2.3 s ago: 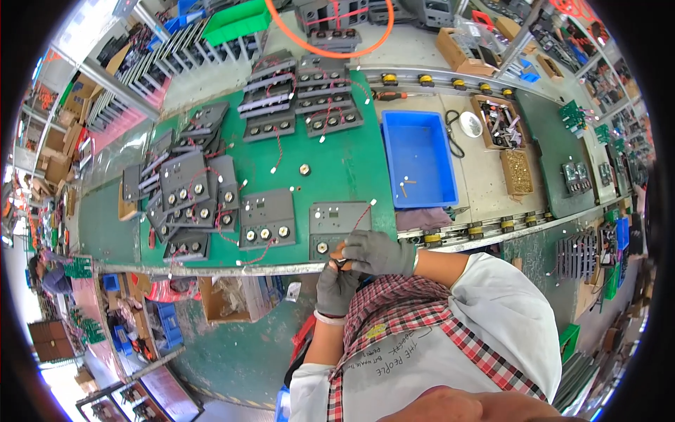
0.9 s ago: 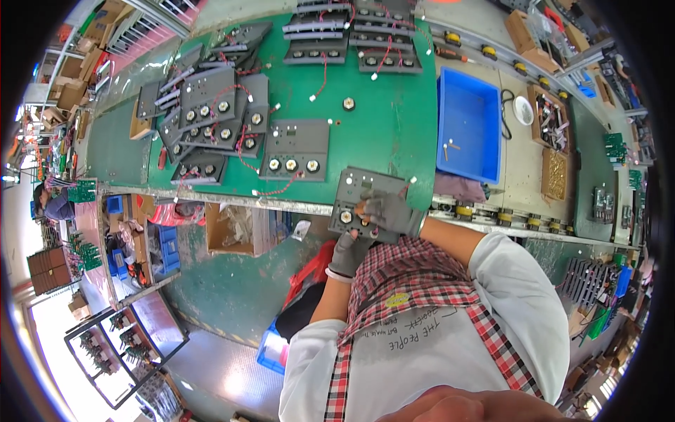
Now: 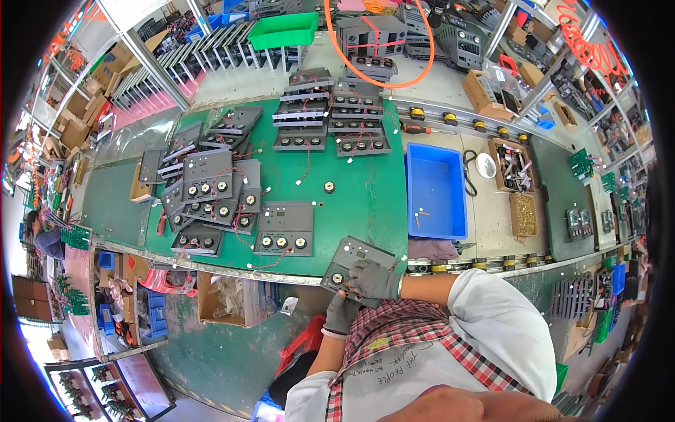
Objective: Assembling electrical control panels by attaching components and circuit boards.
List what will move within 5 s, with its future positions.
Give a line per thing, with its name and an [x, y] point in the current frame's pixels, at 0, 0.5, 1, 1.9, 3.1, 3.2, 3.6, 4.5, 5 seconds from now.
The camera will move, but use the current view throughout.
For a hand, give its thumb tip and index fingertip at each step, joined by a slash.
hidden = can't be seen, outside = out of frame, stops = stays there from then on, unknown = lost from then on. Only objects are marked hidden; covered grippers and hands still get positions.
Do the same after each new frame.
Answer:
gray control panel with red wire: [359, 269] [357, 270] [356, 266] [353, 249] stops
round black and metal socket: [351, 287] [350, 288] [353, 285] [350, 263] stops
round black and metal socket: [329, 187] [329, 187] [329, 187] [327, 193] [345, 272] [347, 272] [354, 284] [362, 286] [360, 291]
left hand: [341, 292]/[350, 282] [340, 293]/[349, 283] [342, 290]/[352, 277] [342, 268]/[347, 275] [334, 274]/[349, 266] [338, 273]/[352, 266] [349, 280]/[360, 273] [353, 285]/[367, 277] [350, 288]/[364, 279]
right hand: [355, 292]/[351, 284] [351, 290]/[353, 283] [358, 282]/[364, 278] [332, 198]/[325, 186] [362, 260]/[360, 246] [365, 272]/[360, 259] [370, 286]/[361, 275] [376, 288]/[363, 279] [369, 293]/[359, 283]

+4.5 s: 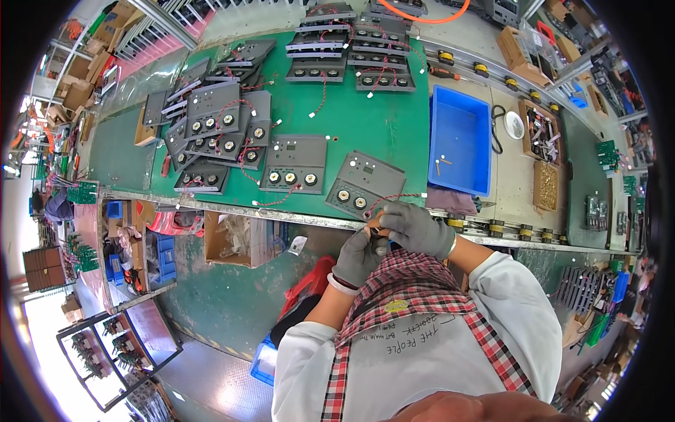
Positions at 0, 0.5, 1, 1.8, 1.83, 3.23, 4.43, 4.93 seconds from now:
gray control panel with red wire: [365, 187] [365, 187] [362, 191] [356, 211] [356, 212] [366, 206] [368, 208] [357, 204]
round black and metal socket: [360, 203] [360, 203] [359, 205] [350, 225] [349, 226] [361, 224] [361, 225] [349, 223]
left hand: [365, 229]/[381, 222] [360, 233]/[376, 224] [363, 239]/[371, 237] [359, 244]/[366, 233] [362, 246]/[366, 233] [369, 241]/[381, 227] [368, 242]/[378, 229] [358, 239]/[373, 227]
right hand: [389, 235]/[376, 224] [381, 240]/[371, 228] [378, 189]/[370, 180] [374, 212]/[365, 205] [374, 212]/[367, 205] [382, 239]/[381, 230] [380, 240]/[378, 230] [364, 237]/[367, 231]

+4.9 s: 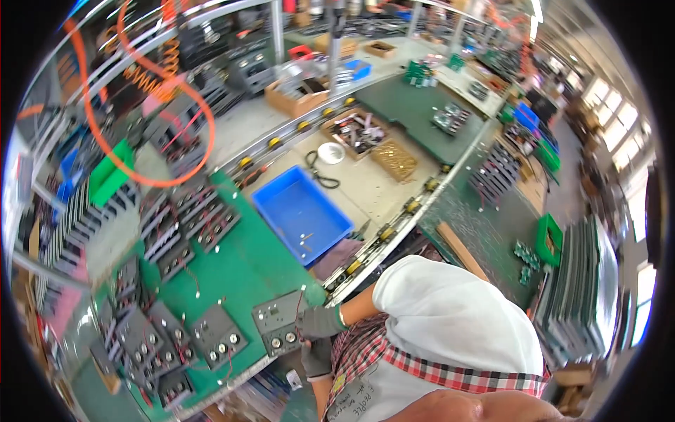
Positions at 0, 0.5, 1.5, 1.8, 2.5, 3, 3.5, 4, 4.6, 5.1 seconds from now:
right hand: [309, 337]/[307, 331] [306, 335]/[306, 329] [312, 328]/[308, 319] [314, 327]/[307, 322] [311, 323]/[312, 317] [319, 325]/[314, 318] [316, 319]/[308, 314] [318, 314]/[310, 311] [317, 319]/[314, 318] [321, 326]/[318, 320]

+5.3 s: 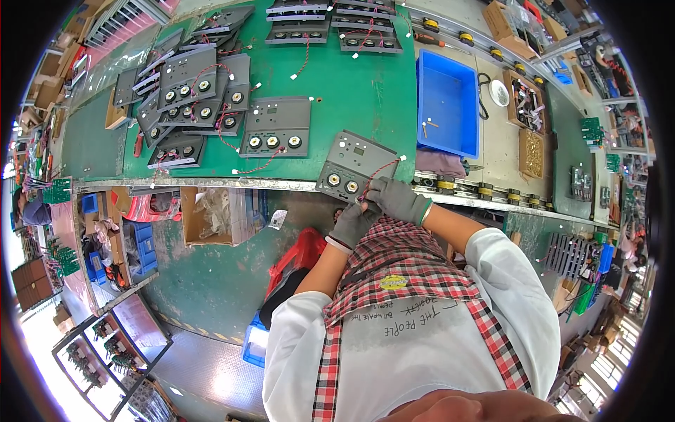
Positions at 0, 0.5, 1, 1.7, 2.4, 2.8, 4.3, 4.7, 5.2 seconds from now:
gray control panel with red wire: [356, 169] [356, 169] [357, 169] [272, 108] stops
round black and metal socket: [351, 187] [352, 187] [350, 185] [278, 123] [278, 123] [278, 123] [278, 123] hidden hidden
round black and metal socket: [369, 196] [371, 195] [369, 196] [299, 114] [299, 114] [299, 114] [299, 114] hidden hidden
blue plastic bin: [447, 103] [447, 103] [447, 103] [451, 84] [178, 195] [169, 250] [142, 242] [340, 92] [434, 101]
left hand: [361, 204]/[371, 191] [363, 204]/[371, 191] [365, 210]/[362, 199] [335, 147]/[339, 148] [183, 262]/[179, 240] [191, 253]/[172, 269] [165, 268]/[155, 273] [321, 143]/[317, 126] [427, 101]/[420, 90]
right hand: [375, 203]/[372, 195] [375, 189]/[384, 186] [443, 144]/[447, 133] [484, 133]/[483, 118] [306, 159]/[294, 134] [300, 213]/[293, 206] [341, 210]/[332, 199] [436, 220]/[429, 207] [481, 261]/[483, 252]

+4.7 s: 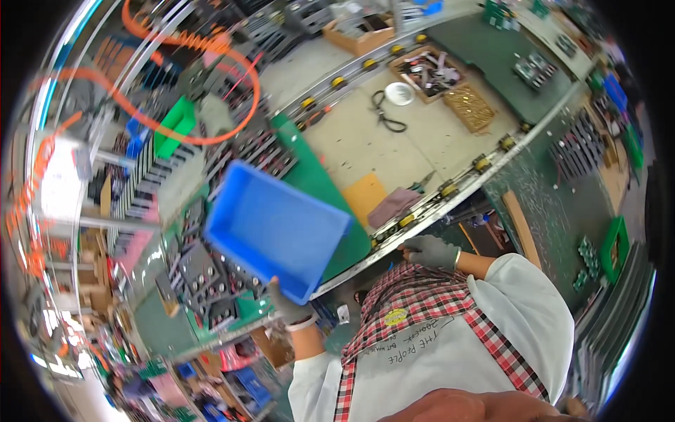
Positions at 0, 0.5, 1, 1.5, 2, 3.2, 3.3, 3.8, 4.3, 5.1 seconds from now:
blue plastic bin: [277, 230] [370, 154] [359, 151] stops
large dark green pallet board: hidden hidden hidden hidden hidden [620, 281] [618, 265] [501, 137] [420, 100] [463, 73]
left hand: [274, 280]/[275, 265] [344, 173]/[337, 167] [365, 175]/[356, 174] [455, 216]/[446, 206] [491, 238]/[488, 226] [619, 239]/[607, 227] [613, 223]/[597, 208] [382, 180]/[381, 184] [340, 186]/[341, 198] [413, 153]/[404, 168]
right hand: [411, 258]/[403, 250] [485, 252]/[485, 241] [577, 320]/[587, 323] unknown

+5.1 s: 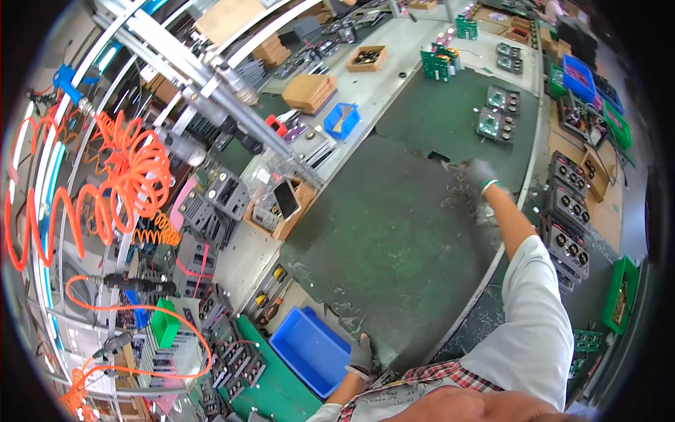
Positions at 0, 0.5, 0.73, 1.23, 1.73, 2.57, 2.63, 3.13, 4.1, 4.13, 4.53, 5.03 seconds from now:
large dark green pallet board: [388, 248] [415, 209] [425, 193] [459, 135] [444, 163] [424, 195] stops
dark green pallet carrying circuit boards and panels: [459, 118] [478, 98] [477, 89] [492, 61] [509, 68] [509, 68] [509, 68] [509, 68] hidden hidden hidden hidden
stack of gray control panels with black and red face: [210, 314] [210, 314] [210, 314] [210, 314] [210, 314] [210, 314] [210, 314] [210, 314] [217, 298] [217, 299] [220, 295] [205, 302]
left hand: [364, 333]/[362, 341] [392, 303]/[395, 302] [401, 291]/[402, 285] [394, 340]/[394, 335] [393, 351]/[394, 344] [418, 382]/[419, 371] [419, 383]/[420, 372] [417, 367]/[414, 356] [202, 307]/[212, 312] [201, 307]/[212, 313] [210, 296]/[219, 302] [195, 307]/[200, 301]
right hand: [458, 167]/[463, 169] [394, 309]/[394, 290] [410, 294]/[409, 271] [462, 212]/[474, 185] [430, 255]/[446, 224] [468, 368]/[468, 357] [476, 359]/[473, 349] [509, 344]/[505, 335] [277, 288]/[283, 282] [262, 286]/[270, 279] [224, 284]/[230, 284] [208, 293]/[212, 287]

